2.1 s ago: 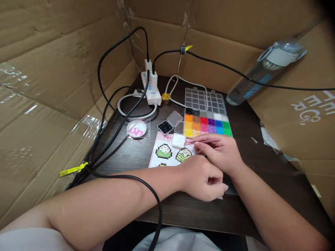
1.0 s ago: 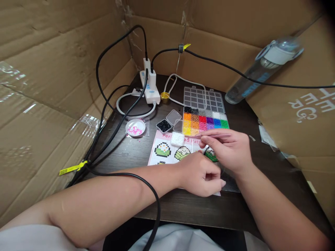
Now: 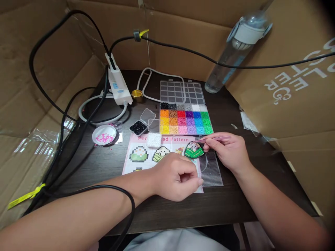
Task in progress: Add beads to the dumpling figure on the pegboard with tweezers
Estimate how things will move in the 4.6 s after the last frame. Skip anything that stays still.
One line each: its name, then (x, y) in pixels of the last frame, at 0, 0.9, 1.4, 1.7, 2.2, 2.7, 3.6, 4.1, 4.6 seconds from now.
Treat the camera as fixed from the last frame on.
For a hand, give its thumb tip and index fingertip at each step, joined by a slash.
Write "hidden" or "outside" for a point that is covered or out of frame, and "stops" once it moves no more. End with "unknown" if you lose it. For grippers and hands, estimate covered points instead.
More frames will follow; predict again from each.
pink tweezers: (214, 139) (212, 140) (212, 141) (213, 140) (208, 130) (171, 137) stops
right hand: (205, 139)/(203, 140) (204, 139)/(201, 140) (203, 139)/(201, 141) (204, 139)/(202, 140) (200, 130)/(199, 128) (164, 140)/(162, 140) stops

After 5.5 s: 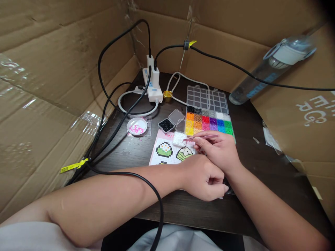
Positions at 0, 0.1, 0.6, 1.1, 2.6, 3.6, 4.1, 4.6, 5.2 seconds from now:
pink tweezers: (200, 137) (201, 138) (200, 137) (201, 137) (240, 147) (245, 142) (202, 137) stops
right hand: (193, 138)/(193, 138) (193, 138)/(193, 139) (193, 138)/(193, 138) (193, 137)/(193, 138) (230, 145)/(226, 146) (234, 140)/(233, 138) (195, 136)/(195, 136) stops

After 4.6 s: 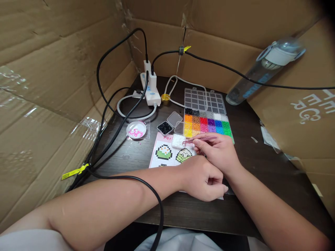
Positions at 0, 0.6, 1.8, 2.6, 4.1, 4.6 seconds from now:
pink tweezers: (200, 139) (200, 138) (200, 139) (247, 147) (237, 148) (237, 148)
right hand: (193, 140)/(192, 141) (193, 138)/(193, 139) (191, 138)/(192, 140) (242, 145)/(238, 145) (228, 146)/(225, 146) (227, 146)/(224, 146)

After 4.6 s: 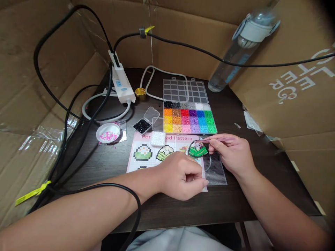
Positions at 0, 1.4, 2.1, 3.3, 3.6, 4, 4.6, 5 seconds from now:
pink tweezers: (217, 140) (217, 140) (229, 147) (232, 144) (232, 144) (236, 137) (219, 139) (219, 139)
left hand: (205, 183)/(192, 189) (205, 182)/(192, 189) (206, 151)/(203, 154) (207, 150)/(205, 161) (208, 151)/(207, 161) (213, 168)/(212, 174) (215, 197)/(210, 201) (216, 196)/(210, 202)
right hand: (208, 139)/(205, 139) (209, 139)/(207, 139) (227, 151)/(225, 148) (229, 145)/(229, 143) (230, 146)/(230, 143) (235, 138)/(235, 136) (210, 137)/(207, 139) (209, 137)/(206, 140)

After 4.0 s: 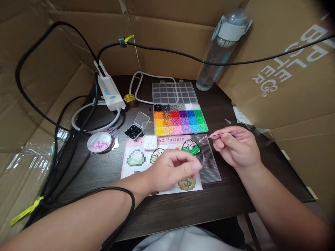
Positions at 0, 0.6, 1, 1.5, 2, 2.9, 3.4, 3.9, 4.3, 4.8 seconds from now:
pink tweezers: (221, 135) (209, 137) (209, 137) (208, 137) (211, 134) (167, 141) (167, 138) (168, 139) stops
left hand: (202, 167)/(202, 173) (207, 195)/(203, 200) (207, 195)/(203, 201) (207, 195)/(204, 200) (207, 197)/(203, 201) (207, 200)/(198, 199) stops
right hand: (221, 136)/(220, 133) (200, 137)/(198, 139) (199, 137)/(197, 139) (198, 137)/(196, 139) (205, 135)/(204, 133) (161, 144)/(157, 145) (161, 141)/(159, 140) (162, 141)/(161, 142) (162, 142)/(160, 144) (160, 142)/(159, 144)

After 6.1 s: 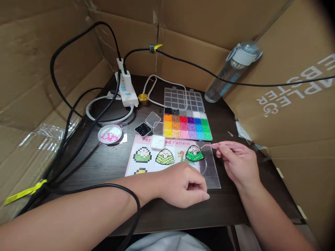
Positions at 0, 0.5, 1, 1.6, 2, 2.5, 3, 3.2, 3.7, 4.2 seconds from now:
pink tweezers: (221, 146) (218, 143) (217, 144) (215, 146) stops
right hand: (218, 144)/(218, 145) (212, 142)/(210, 142) (212, 143)/(211, 142) (210, 144)/(208, 145) (209, 145)/(207, 145) (206, 144)/(205, 147) (206, 144)/(205, 149) (206, 144)/(204, 146) stops

